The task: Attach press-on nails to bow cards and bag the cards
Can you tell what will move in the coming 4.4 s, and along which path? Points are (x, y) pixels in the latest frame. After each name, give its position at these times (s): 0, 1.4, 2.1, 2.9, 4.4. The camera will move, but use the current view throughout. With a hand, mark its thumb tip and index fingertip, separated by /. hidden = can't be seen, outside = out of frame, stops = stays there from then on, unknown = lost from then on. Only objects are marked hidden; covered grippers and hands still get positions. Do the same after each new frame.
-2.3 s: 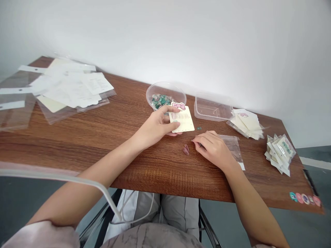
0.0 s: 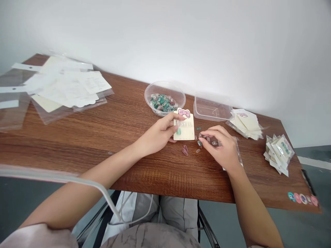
cream nail card with pink bow: (184, 126) (190, 133) (190, 134) (192, 133) (188, 131)
green press-on nail: (200, 143) (188, 144) (188, 143) hidden hidden
left hand: (181, 127)/(185, 122) (186, 138)/(192, 134) (185, 138)/(192, 134) (193, 144)/(192, 136) (188, 139)/(186, 130)
right hand: (203, 137)/(201, 136) (191, 144)/(189, 144) (190, 144)/(189, 143) (189, 144)/(189, 144) (197, 139)/(196, 139)

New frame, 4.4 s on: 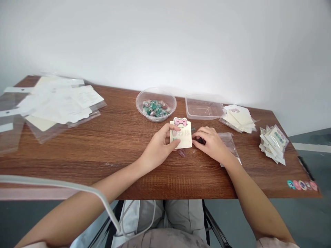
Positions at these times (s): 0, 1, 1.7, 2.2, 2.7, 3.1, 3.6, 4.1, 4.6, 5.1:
cream nail card with pink bow: (181, 134) (182, 135) (184, 135) (184, 136) (181, 134) (177, 130) stops
left hand: (182, 141)/(179, 133) (183, 141)/(182, 134) (185, 143)/(183, 136) (185, 143)/(183, 137) (184, 141)/(177, 132) (180, 135)/(172, 127) stops
right hand: (193, 140)/(192, 140) (188, 145)/(186, 145) (187, 145)/(187, 145) (185, 146)/(186, 146) (192, 143)/(194, 141) (192, 150)/(199, 151) (194, 151)/(196, 153) (193, 150)/(195, 154) (201, 147)/(197, 149) (196, 149)/(192, 150)

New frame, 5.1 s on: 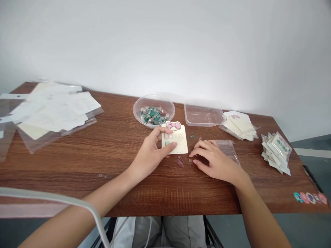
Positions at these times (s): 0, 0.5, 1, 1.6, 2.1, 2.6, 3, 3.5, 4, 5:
cream nail card with pink bow: (175, 139) (175, 138) (174, 138) (175, 139) (176, 140) (180, 144) (183, 145) (184, 147) (185, 147) (177, 140)
left hand: (178, 143)/(171, 135) (178, 143)/(171, 135) (177, 142)/(170, 135) (179, 145)/(172, 136) (180, 147)/(174, 137) (183, 153)/(178, 141) (184, 156)/(182, 144) (186, 159)/(184, 147) (186, 159)/(184, 147) (181, 146)/(171, 136)
right hand: (196, 159)/(191, 160) (196, 156)/(191, 162) (193, 161)/(193, 160) (193, 159)/(191, 159) (192, 158)/(191, 159) (196, 156)/(193, 155) (193, 157)/(191, 158) (191, 157)/(190, 158) (189, 158)/(188, 157) (216, 142)/(214, 143)

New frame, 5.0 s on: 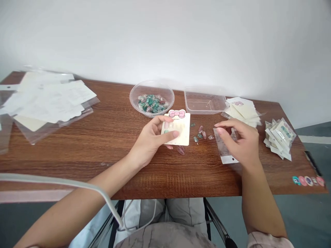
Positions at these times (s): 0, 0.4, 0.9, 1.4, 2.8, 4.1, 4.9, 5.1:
pink press-on nail: (210, 137) (210, 137) (204, 134) (204, 133) (207, 130) (189, 140) stops
left hand: (181, 134)/(170, 124) (180, 133)/(168, 122) (180, 133)/(168, 122) (181, 134)/(168, 122) (180, 132)/(168, 122) (183, 140)/(179, 132) stops
right hand: (217, 129)/(216, 130) (210, 134)/(209, 134) (205, 135)/(204, 136) (205, 134)/(205, 137) (208, 131)/(207, 131) (192, 141)/(190, 141) stops

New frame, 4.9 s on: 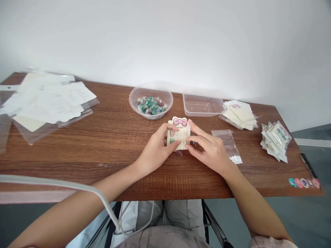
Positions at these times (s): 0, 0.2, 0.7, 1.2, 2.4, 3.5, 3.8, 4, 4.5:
cream nail card with pink bow: (179, 134) (179, 134) (179, 134) (179, 134) (183, 135) (181, 139) (185, 150) stops
left hand: (181, 141)/(177, 133) (182, 141)/(177, 134) (182, 142)/(177, 134) (183, 141)/(178, 133) (184, 144)/(180, 135) (180, 137)/(178, 136) (186, 146)/(182, 146) stops
right hand: (189, 142)/(187, 143) (189, 142)/(187, 143) (189, 142)/(186, 144) (188, 143)/(185, 145) (185, 143)/(178, 140) (193, 138)/(192, 142) (197, 132)/(193, 133) (209, 125)/(202, 129) (231, 131)/(224, 126)

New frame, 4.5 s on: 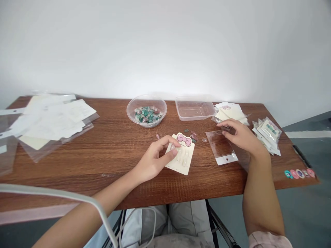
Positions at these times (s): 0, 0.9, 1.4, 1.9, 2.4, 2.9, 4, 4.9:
cream nail card with pink bow: (180, 154) (180, 153) (180, 152) (180, 152) (179, 151) (178, 150) (176, 142) (185, 150)
clear bag with white header: (221, 146) (223, 145) (220, 147) (215, 142) (212, 138) (215, 139) (174, 170) (180, 176)
left hand: (181, 150)/(177, 150) (180, 149)/(177, 149) (180, 147)/(176, 149) (179, 147)/(176, 148) (177, 146)/(175, 147) (177, 145)/(175, 147) (179, 150)/(176, 139) (185, 154)/(184, 146)
right hand: (224, 131)/(217, 127) (212, 132)/(211, 133) (222, 138)/(218, 131) (225, 134)/(222, 134) (223, 135)/(222, 132) (227, 130)/(226, 134) (198, 144)/(197, 147) (193, 145)/(192, 146)

